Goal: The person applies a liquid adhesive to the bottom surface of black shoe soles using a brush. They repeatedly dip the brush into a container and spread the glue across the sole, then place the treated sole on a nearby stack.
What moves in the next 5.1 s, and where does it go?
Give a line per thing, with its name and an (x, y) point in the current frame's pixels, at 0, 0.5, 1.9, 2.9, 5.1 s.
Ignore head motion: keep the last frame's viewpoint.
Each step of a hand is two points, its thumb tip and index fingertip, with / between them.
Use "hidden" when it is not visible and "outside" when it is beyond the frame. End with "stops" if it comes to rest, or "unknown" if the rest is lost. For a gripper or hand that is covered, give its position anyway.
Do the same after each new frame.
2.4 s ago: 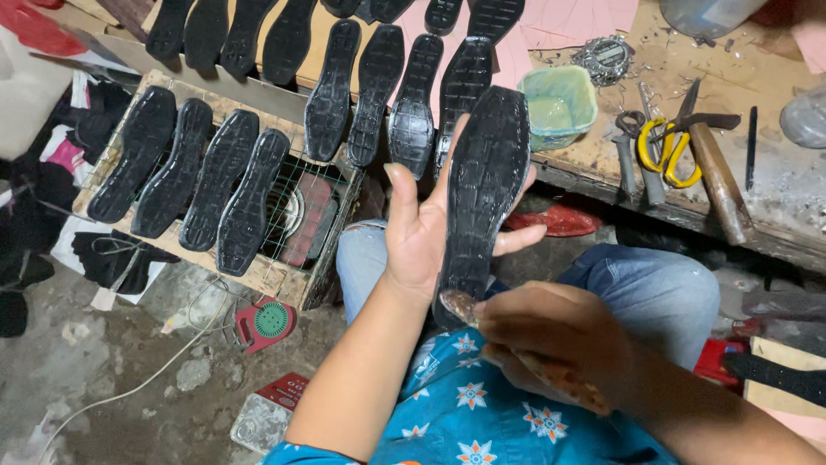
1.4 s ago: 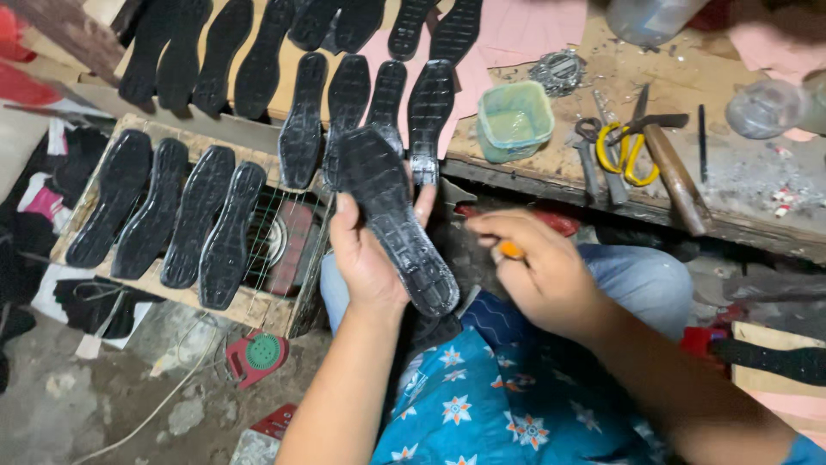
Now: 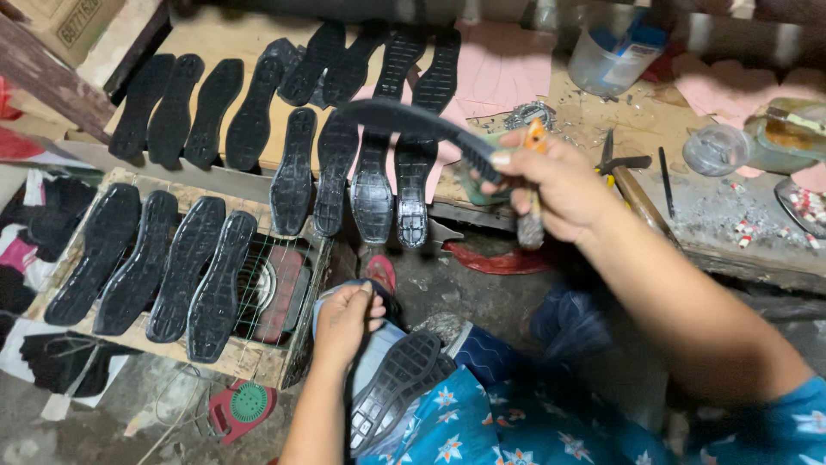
orange-handled glue brush: (532, 183) (572, 133) (552, 194) (766, 451) (798, 371)
black shoe sole: (426, 125) (497, 65) (475, 117) (779, 330) (782, 422)
right hand: (505, 159)/(503, 145) (552, 90)/(542, 94) (528, 164)/(531, 158) (769, 418)/(789, 416) (780, 353)/(774, 347)

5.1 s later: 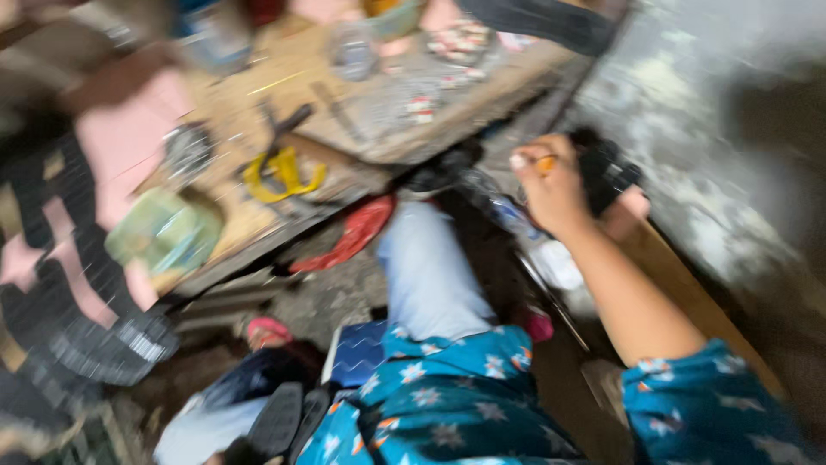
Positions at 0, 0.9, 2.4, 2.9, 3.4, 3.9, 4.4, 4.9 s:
orange-handled glue brush: (542, 168) (145, 201) (137, 359) (142, 310) (172, 307) (178, 367) (150, 279) (160, 197)
black shoe sole: (275, 418) outside (166, 438) (167, 441) (159, 446) (160, 444) (203, 442) outside
right hand: (520, 165)/(519, 161) (150, 222)/(142, 203) (121, 372)/(116, 358) (128, 329)/(127, 311) (157, 321)/(151, 300) (167, 379)/(144, 369) (141, 307)/(130, 293) (162, 220)/(158, 197)

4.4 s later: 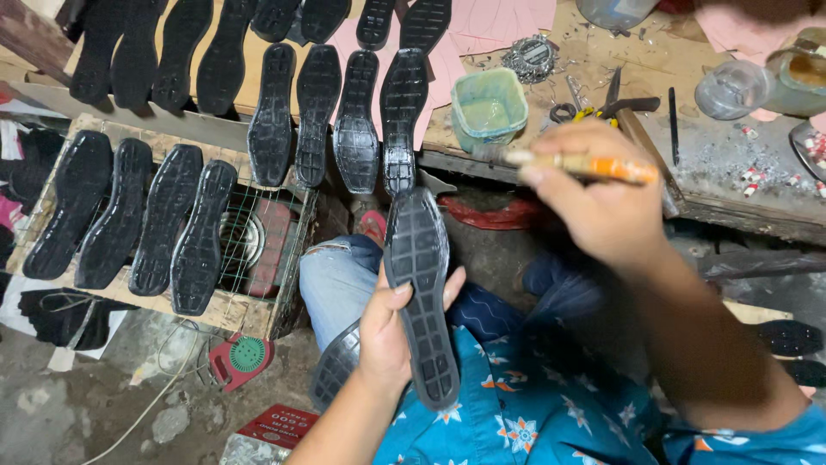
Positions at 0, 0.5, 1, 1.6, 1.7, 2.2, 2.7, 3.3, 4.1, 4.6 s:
orange-handled glue brush: (568, 163) (502, 88) (567, 121) (536, 223) (521, 261) (532, 287) (522, 315) (503, 335) (503, 91) (562, 102)
black shoe sole: (422, 294) (391, 299) (398, 246) (421, 228) (419, 223) (423, 200) (414, 164) (414, 153) (386, 214) (400, 205)
left hand: (407, 292)/(412, 230) (364, 300)/(387, 252) (374, 289)/(394, 201) (397, 275)/(418, 190) (396, 266)/(419, 182) (396, 245)/(419, 164) (389, 221)/(400, 132) (394, 207)/(402, 113) (341, 227)/(372, 170) (339, 208)/(377, 151)
right hand: (530, 175)/(536, 159) (487, 106)/(498, 86) (544, 128)/(541, 118) (510, 234)/(515, 217) (500, 266)/(503, 246) (501, 304)/(504, 278) (502, 334)/(500, 305) (487, 337)/(482, 316) (487, 110)/(495, 91) (545, 94)/(543, 101)

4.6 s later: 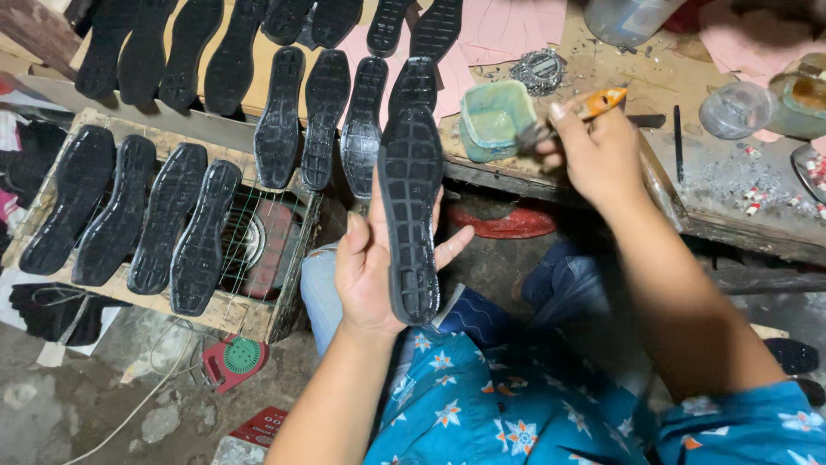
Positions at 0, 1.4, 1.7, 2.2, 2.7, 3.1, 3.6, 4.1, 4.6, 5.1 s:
orange-handled glue brush: (573, 116) (510, 318) (539, 233) (520, 260) (520, 96) (537, 95) (537, 184) (514, 229) (554, 171) (499, 276)
black shoe sole: (410, 214) (427, 203) (450, 227) (454, 247) (397, 266) (395, 270) (437, 269) (437, 276) (429, 284) (421, 273)
left hand: (350, 216)/(388, 159) (354, 200)/(406, 146) (354, 228)/(439, 173) (341, 236)/(441, 192) (281, 264)/(393, 200) (305, 277)/(383, 202) (384, 283)/(416, 196) (380, 288)/(422, 203) (365, 300)/(420, 216) (351, 285)/(411, 204)
right hand: (556, 108)/(554, 115) (481, 327)/(480, 313) (499, 243)/(508, 225) (484, 268)/(485, 252) (507, 114)/(514, 100) (520, 103)/(528, 94) (528, 184)/(528, 174) (490, 239)/(500, 220) (526, 176)/(539, 162) (478, 282)/(477, 264)

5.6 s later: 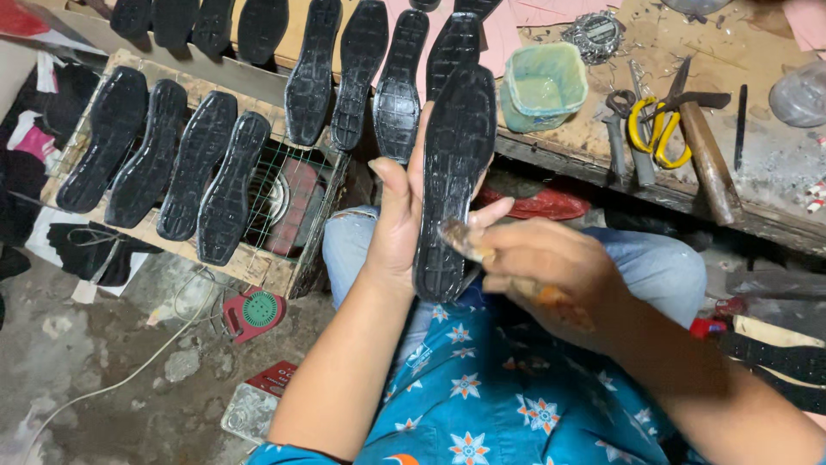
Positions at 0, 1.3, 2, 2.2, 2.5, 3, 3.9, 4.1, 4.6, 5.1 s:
orange-handled glue brush: (516, 275) (528, 316) (535, 309) (550, 248) (641, 86) (585, 51) (562, 215) (544, 268) (529, 306) (647, 158)
black shoe sole: (452, 183) (419, 145) (420, 155) (445, 183) (429, 209) (415, 217) (444, 167) (416, 150) (421, 149) (456, 228)
left hand: (370, 163)/(430, 107) (332, 158)/(385, 75) (341, 172)/(398, 96) (364, 203)/(434, 122) (354, 228)/(436, 159) (353, 223)/(425, 172) (412, 164)/(435, 109) (375, 149)/(406, 88) (370, 158)/(395, 90) (384, 257)/(453, 165)
right hand: (492, 304)/(484, 277) (494, 316)/(499, 301) (503, 316)/(506, 285) (518, 261)/(526, 236) (610, 98)/(623, 78) (561, 67)/(573, 53) (523, 229)/(538, 206) (512, 278)/(516, 264) (493, 317)/(501, 298) (585, 171)/(604, 158)

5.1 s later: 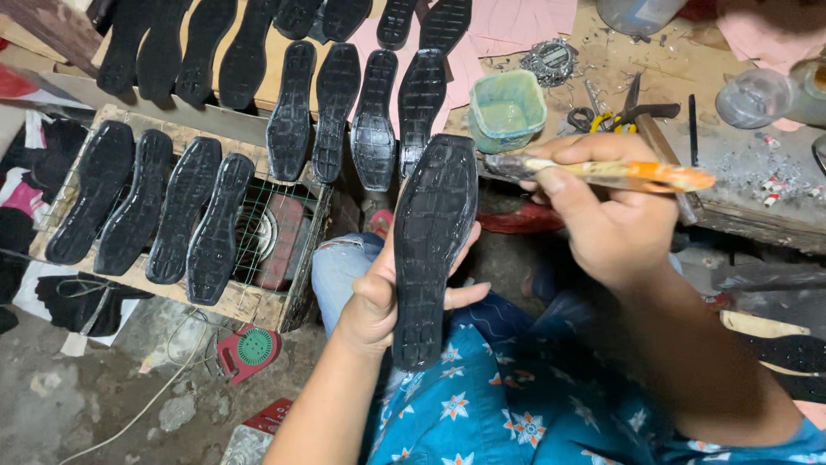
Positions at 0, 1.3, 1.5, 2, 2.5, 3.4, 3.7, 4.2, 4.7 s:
orange-handled glue brush: (599, 172) (577, 221) (601, 234) (562, 245) (504, 243) (538, 277) (525, 279) (751, 363) outside
black shoe sole: (430, 251) (422, 291) (422, 290) (432, 288) (435, 274) (416, 195) (459, 197) (682, 243) outside
left hand: (360, 284)/(425, 190) (336, 310)/(424, 222) (337, 306)/(421, 221) (365, 317)/(430, 223) (348, 246)/(434, 205) (343, 181)/(374, 125) (426, 204)/(393, 139) (595, 250)/(614, 246) (550, 243)/(554, 252)
right hand: (545, 188)/(560, 174) (540, 232)/(545, 215) (548, 238)/(559, 221) (522, 258)/(534, 234) (484, 253)/(484, 228) (518, 283)/(509, 248) (483, 327)/(526, 234) (739, 370)/(752, 321) outside

